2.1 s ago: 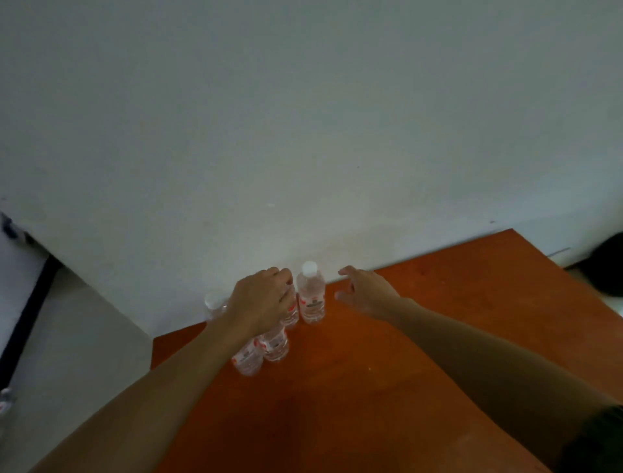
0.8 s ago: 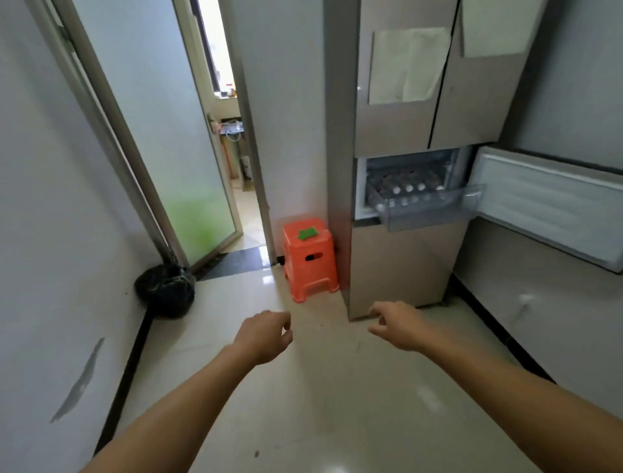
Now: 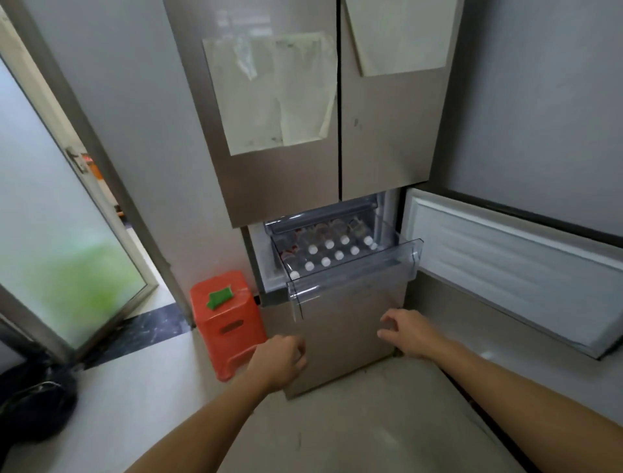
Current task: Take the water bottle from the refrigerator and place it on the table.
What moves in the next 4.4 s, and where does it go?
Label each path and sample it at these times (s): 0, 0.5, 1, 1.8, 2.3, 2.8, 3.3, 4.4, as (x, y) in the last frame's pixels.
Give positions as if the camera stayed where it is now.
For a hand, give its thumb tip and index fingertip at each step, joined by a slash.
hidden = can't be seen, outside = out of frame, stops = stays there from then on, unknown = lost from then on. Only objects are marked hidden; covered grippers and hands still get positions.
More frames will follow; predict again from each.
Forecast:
clear water bottle with red label: (308, 240) (308, 240) (308, 240) (292, 244) (300, 234) (309, 228) (275, 307) hidden
clear water bottle with red label: (324, 235) (324, 235) (324, 236) (340, 238) (342, 231) (350, 216) (315, 271) hidden
left hand: (306, 356)/(304, 351) (313, 260)/(311, 261) (311, 263)/(309, 266) (308, 237)/(309, 236) (294, 233)/(292, 237) (288, 220)/(284, 225) (245, 279)/(234, 293) unknown
right hand: (375, 333)/(381, 322) (348, 239)/(350, 238) (321, 230)/(322, 238) (346, 246)/(345, 253) (351, 228)/(351, 236) (369, 205)/(369, 214) (308, 233)/(313, 232) unknown

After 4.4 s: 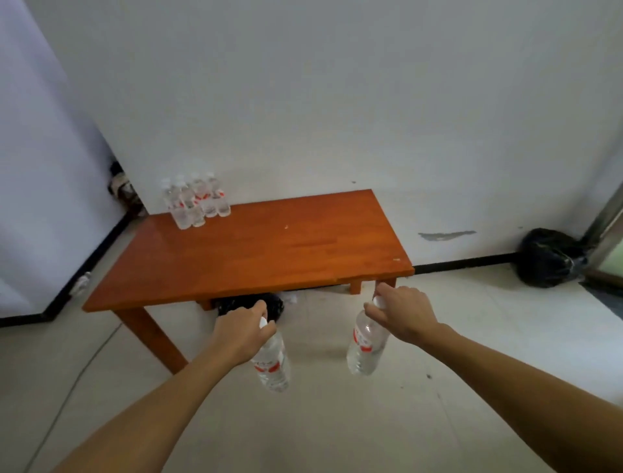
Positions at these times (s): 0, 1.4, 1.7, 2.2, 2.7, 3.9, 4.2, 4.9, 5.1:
clear water bottle with red label: (270, 358) (182, 200) (191, 191) (194, 195) (184, 190) hidden hidden hidden hidden
clear water bottle with red label: (368, 339) (240, 211) (233, 203) stops
left hand: (275, 321)/(262, 323) (183, 190)/(187, 185) (191, 184)/(194, 180) (192, 189)/(198, 184) (186, 179)/(191, 177) (380, 316)/(389, 317) (503, 388)/(510, 389) outside outside
right hand: (361, 304)/(375, 300) (221, 180)/(226, 178) (217, 176)/(220, 173) (214, 179)/(216, 176) (219, 184)/(224, 176) (409, 389)/(436, 404) outside outside unknown

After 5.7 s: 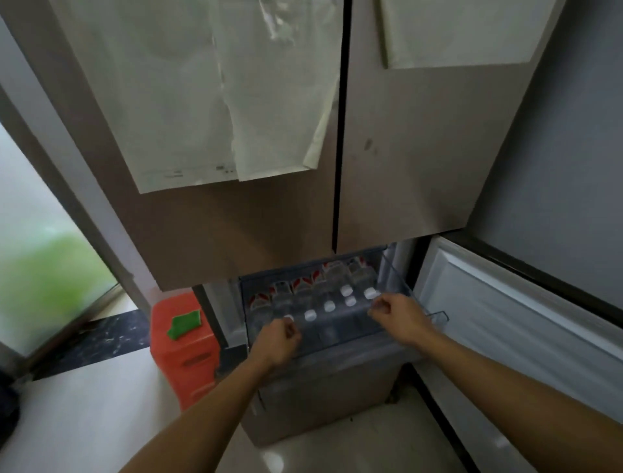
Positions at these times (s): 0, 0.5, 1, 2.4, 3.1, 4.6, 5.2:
clear water bottle with red label: (283, 302) (285, 305) (285, 299) outside hidden hidden hidden
clear water bottle with red label: (339, 278) (344, 281) (340, 280) (364, 447) hidden hidden hidden
left hand: (298, 334)/(295, 339) (292, 310)/(293, 312) (294, 296)/(297, 300) outside unknown
right hand: (369, 311)/(371, 312) (342, 282)/(343, 288) (339, 270)/(337, 277) (347, 354)/(349, 342) unknown

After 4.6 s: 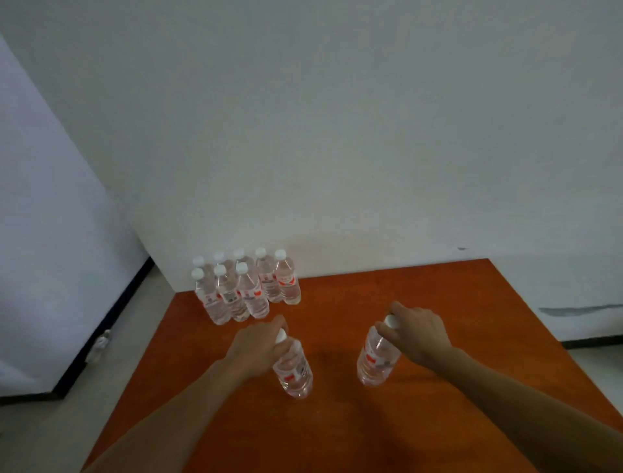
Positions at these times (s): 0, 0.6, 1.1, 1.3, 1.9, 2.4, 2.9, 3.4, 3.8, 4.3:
clear water bottle with red label: (291, 366) (276, 304) (281, 304) (280, 301) (273, 283) stops
clear water bottle with red label: (379, 353) (327, 298) (316, 287) (317, 285) (307, 268) stops
left hand: (295, 336)/(288, 332) (276, 264)/(272, 261) (273, 265)/(271, 255) (263, 261)/(265, 255) (311, 281)/(312, 276) outside unknown
right hand: (374, 320)/(389, 319) (315, 255)/(328, 253) (293, 249)/(305, 251) (291, 248)/(303, 251) (354, 287)/(367, 286) outside unknown

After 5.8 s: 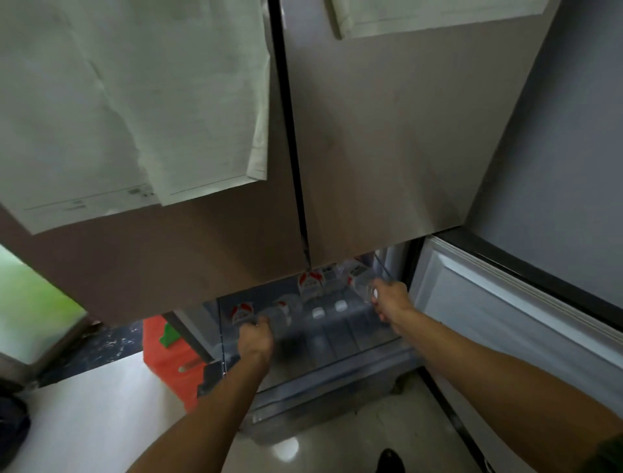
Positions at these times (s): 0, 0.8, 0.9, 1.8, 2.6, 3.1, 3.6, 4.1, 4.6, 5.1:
clear water bottle with red label: (279, 315) outside outside hidden hidden hidden hidden hidden hidden hidden
clear water bottle with red label: (360, 281) (295, 418) outside hidden hidden hidden hidden hidden hidden hidden
left hand: (263, 317)/(261, 332) outside outside unknown
right hand: (374, 281)/(373, 292) (342, 409)/(329, 395) outside/(283, 458) unknown

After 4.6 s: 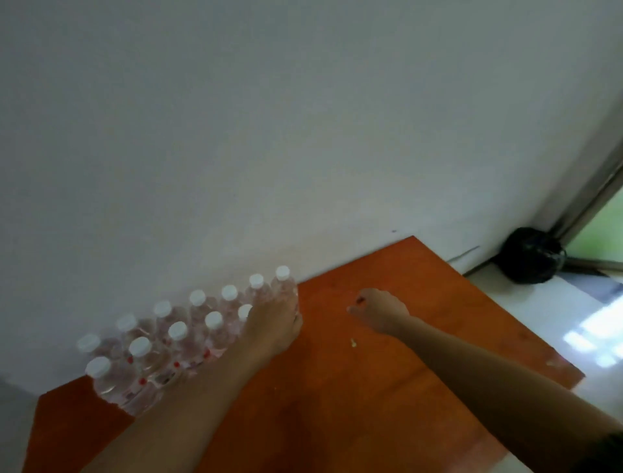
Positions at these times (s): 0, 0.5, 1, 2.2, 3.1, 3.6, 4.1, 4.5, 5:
left hand: (301, 307)/(297, 300) (608, 443)/(584, 425) outside unknown
right hand: (350, 308)/(357, 311) outside outside unknown

